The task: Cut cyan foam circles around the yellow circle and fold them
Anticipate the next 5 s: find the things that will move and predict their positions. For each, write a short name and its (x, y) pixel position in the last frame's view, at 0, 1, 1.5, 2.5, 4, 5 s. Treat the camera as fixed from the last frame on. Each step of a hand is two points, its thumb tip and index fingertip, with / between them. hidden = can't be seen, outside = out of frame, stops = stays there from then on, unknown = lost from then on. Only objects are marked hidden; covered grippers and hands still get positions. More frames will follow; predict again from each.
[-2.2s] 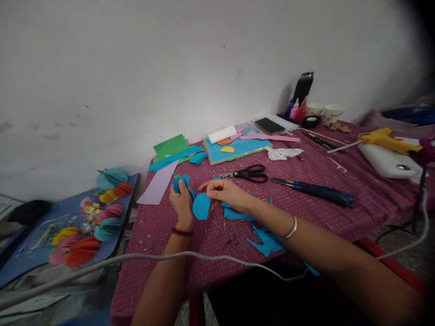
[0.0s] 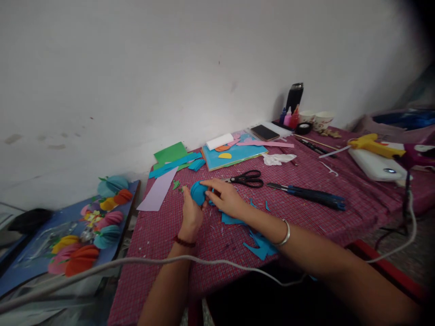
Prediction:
stack of cyan semicircles: (198, 193) (198, 193) (198, 193) (194, 194) (200, 196) (214, 201)
right hand: (208, 193)/(200, 185) (208, 196)/(199, 185) (208, 196)/(199, 189) (208, 196)/(202, 194) (209, 192)/(206, 192) (213, 187)/(211, 185)

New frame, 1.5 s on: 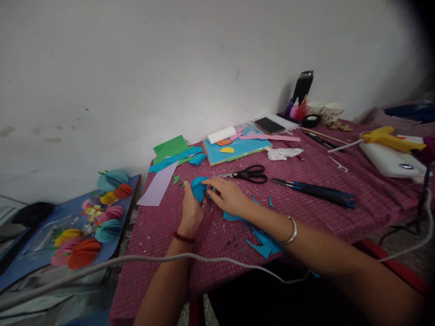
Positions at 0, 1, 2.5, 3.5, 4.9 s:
stack of cyan semicircles: (198, 188) (195, 189) (201, 192) (215, 197) (216, 197)
left hand: (186, 181)/(198, 193) (188, 181)/(201, 190) (189, 181)/(199, 191) (191, 182)/(197, 192) (195, 182)/(193, 184)
right hand: (209, 192)/(200, 185) (209, 192)/(203, 190) (210, 188)/(207, 187) (214, 183)/(213, 180) (218, 180)/(213, 176)

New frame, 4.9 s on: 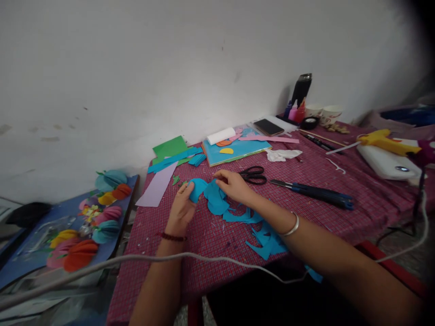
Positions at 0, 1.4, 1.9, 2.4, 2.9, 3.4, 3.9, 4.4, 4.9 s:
stack of cyan semicircles: (215, 197) (217, 189) (217, 189) (221, 191) (218, 192) (217, 188) (214, 188) stops
small cyan foam cutout: (197, 188) (179, 167) stops
left hand: (194, 183)/(192, 185) (200, 159)/(196, 157) (203, 168)/(199, 166) (234, 199)/(215, 182) (214, 205)/(216, 190) (205, 189)/(205, 193) (195, 186)/(194, 185) (214, 189)/(209, 192) (205, 197)/(208, 196)
right hand: (217, 181)/(213, 177) (214, 177)/(206, 179) (260, 200)/(256, 202) (280, 212)/(274, 214) (265, 202)/(262, 206) (234, 189)/(232, 188) (222, 187)/(226, 193) (229, 183)/(228, 185) (215, 180)/(217, 184)

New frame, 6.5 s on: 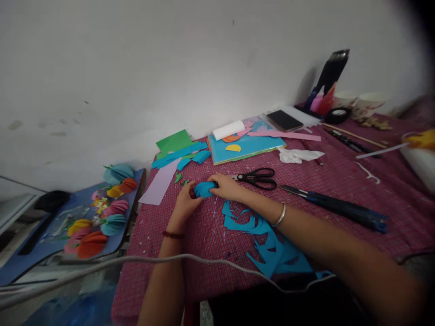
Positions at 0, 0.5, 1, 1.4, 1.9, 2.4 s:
stack of cyan semicircles: (205, 189) (205, 192) (205, 186) (207, 189) (203, 190) (196, 195)
left hand: (203, 198)/(198, 182) (209, 198)/(198, 176) (201, 192)/(201, 181) (210, 195)/(198, 173) (197, 182)/(203, 175) (195, 183)/(200, 189)
right hand: (212, 190)/(207, 185) (212, 191)/(210, 190) (212, 189)/(210, 186) (213, 190)/(213, 190) (203, 189)/(208, 193) (200, 195)/(201, 196)

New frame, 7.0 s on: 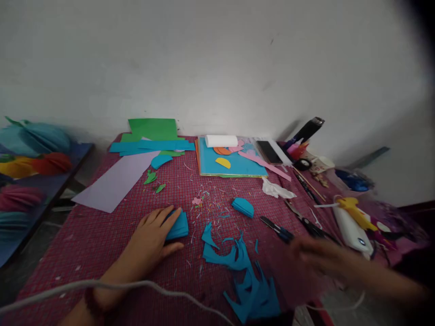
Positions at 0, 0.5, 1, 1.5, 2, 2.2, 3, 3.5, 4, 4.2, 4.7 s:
yellow semicircle template: (223, 163) (222, 162) (217, 164) (198, 178) (196, 218) (190, 239) outside (156, 321) (155, 303) stops
stack of folded cyan rectangles: (177, 225) (172, 225) (173, 225) (172, 226) (174, 232) (177, 243) (153, 306) (154, 296) (150, 294) (153, 293) (159, 291)
stack of folded cyan rectangles: hidden hidden hidden hidden (172, 205) (172, 226) stops
left hand: (178, 238)/(180, 208) (170, 239)/(174, 204) (172, 238)/(176, 208) (167, 229)/(174, 214) (161, 225)/(180, 213) (160, 243)/(179, 221) (145, 312)/(151, 297) (141, 312)/(147, 306) (144, 316)/(146, 309) (142, 314)/(144, 314) (144, 310)/(150, 305)
right hand: (264, 217)/(262, 218) (222, 169)/(222, 157) (222, 170)/(222, 167) (202, 182)/(205, 183) (202, 226)/(197, 220) (198, 243)/(204, 244) (178, 316)/(175, 325) (171, 309)/(173, 315) (170, 297)/(171, 297) (173, 291)/(166, 276) (170, 295)/(167, 300)

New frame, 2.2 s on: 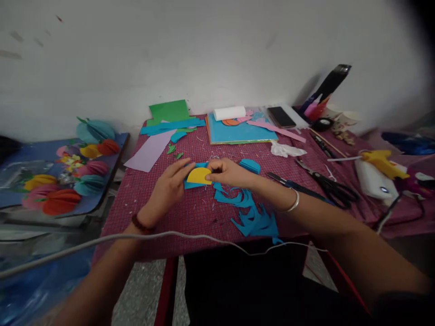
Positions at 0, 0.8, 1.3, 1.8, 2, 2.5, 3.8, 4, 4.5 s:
yellow semicircle template: (199, 176) (186, 228) (183, 226) (182, 219) (183, 217) (183, 219) (222, 194) (210, 206) (206, 205)
stack of folded cyan rectangles: (191, 181) (180, 217) (180, 213) (178, 213) (179, 211) (183, 213) (224, 182) (214, 200) (209, 198)
left hand: (180, 181)/(191, 166) (176, 222)/(179, 215) (173, 221)/(177, 220) (175, 223)/(176, 222) (174, 221)/(176, 223) (176, 223)/(179, 221) (221, 194)/(213, 203) (207, 207)/(202, 211) (206, 212)/(202, 220)
right hand: (206, 179)/(210, 180) (196, 224)/(195, 228) (192, 222)/(193, 225) (191, 217)/(192, 218) (192, 212)/(187, 202) (191, 216)/(189, 217) (221, 194)/(221, 191) (212, 204)/(218, 207) (209, 207)/(212, 208)

